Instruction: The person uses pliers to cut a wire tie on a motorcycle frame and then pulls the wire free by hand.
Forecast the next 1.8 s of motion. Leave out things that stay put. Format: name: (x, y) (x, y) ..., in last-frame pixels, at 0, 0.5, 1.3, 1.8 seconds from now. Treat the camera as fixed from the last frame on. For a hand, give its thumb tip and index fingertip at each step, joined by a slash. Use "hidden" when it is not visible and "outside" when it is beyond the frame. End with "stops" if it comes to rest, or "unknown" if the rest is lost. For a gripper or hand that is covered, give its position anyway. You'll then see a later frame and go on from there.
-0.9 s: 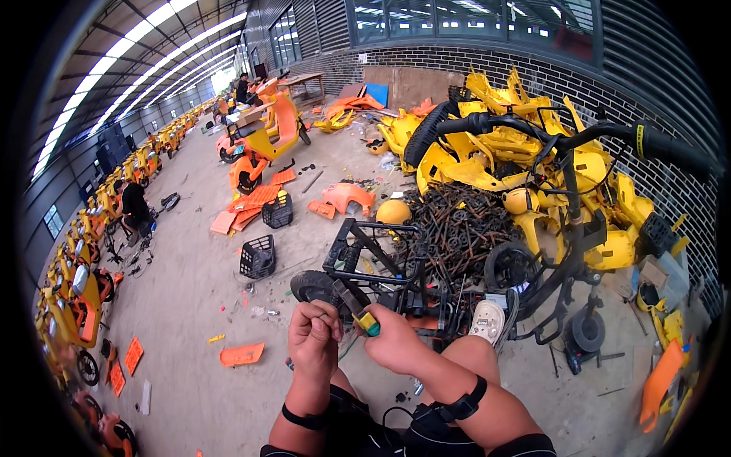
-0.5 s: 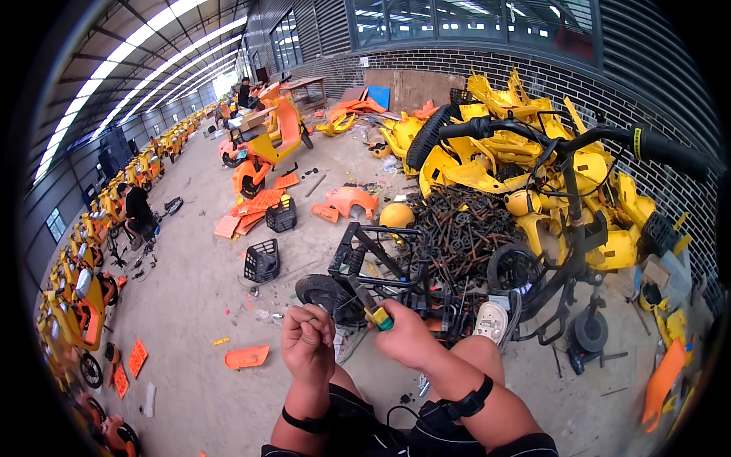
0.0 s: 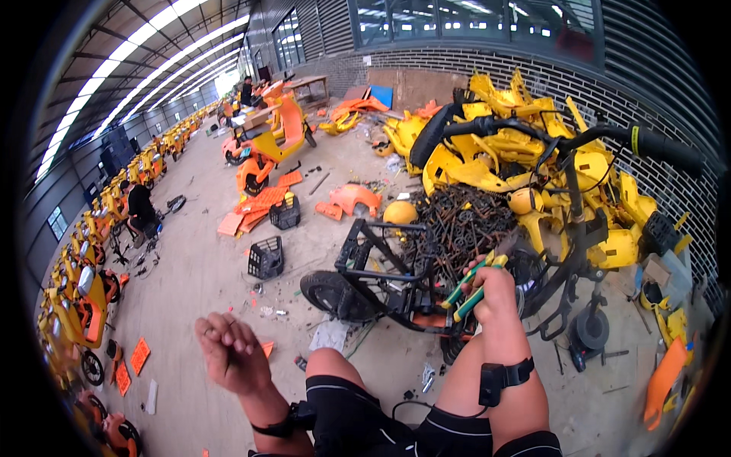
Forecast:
green and yellow handled pliers: (480, 280) (425, 296) (426, 303) (451, 316)
thin wire tie: (330, 324) (321, 331) (381, 328) hidden
left hand: (203, 336)/(215, 339) (263, 307)/(274, 311) (385, 321)/(391, 321) (391, 338)/(399, 340)
right hand: (469, 282)/(471, 260) (419, 320)/(407, 291) (429, 332)/(407, 311) (451, 340)/(437, 314)

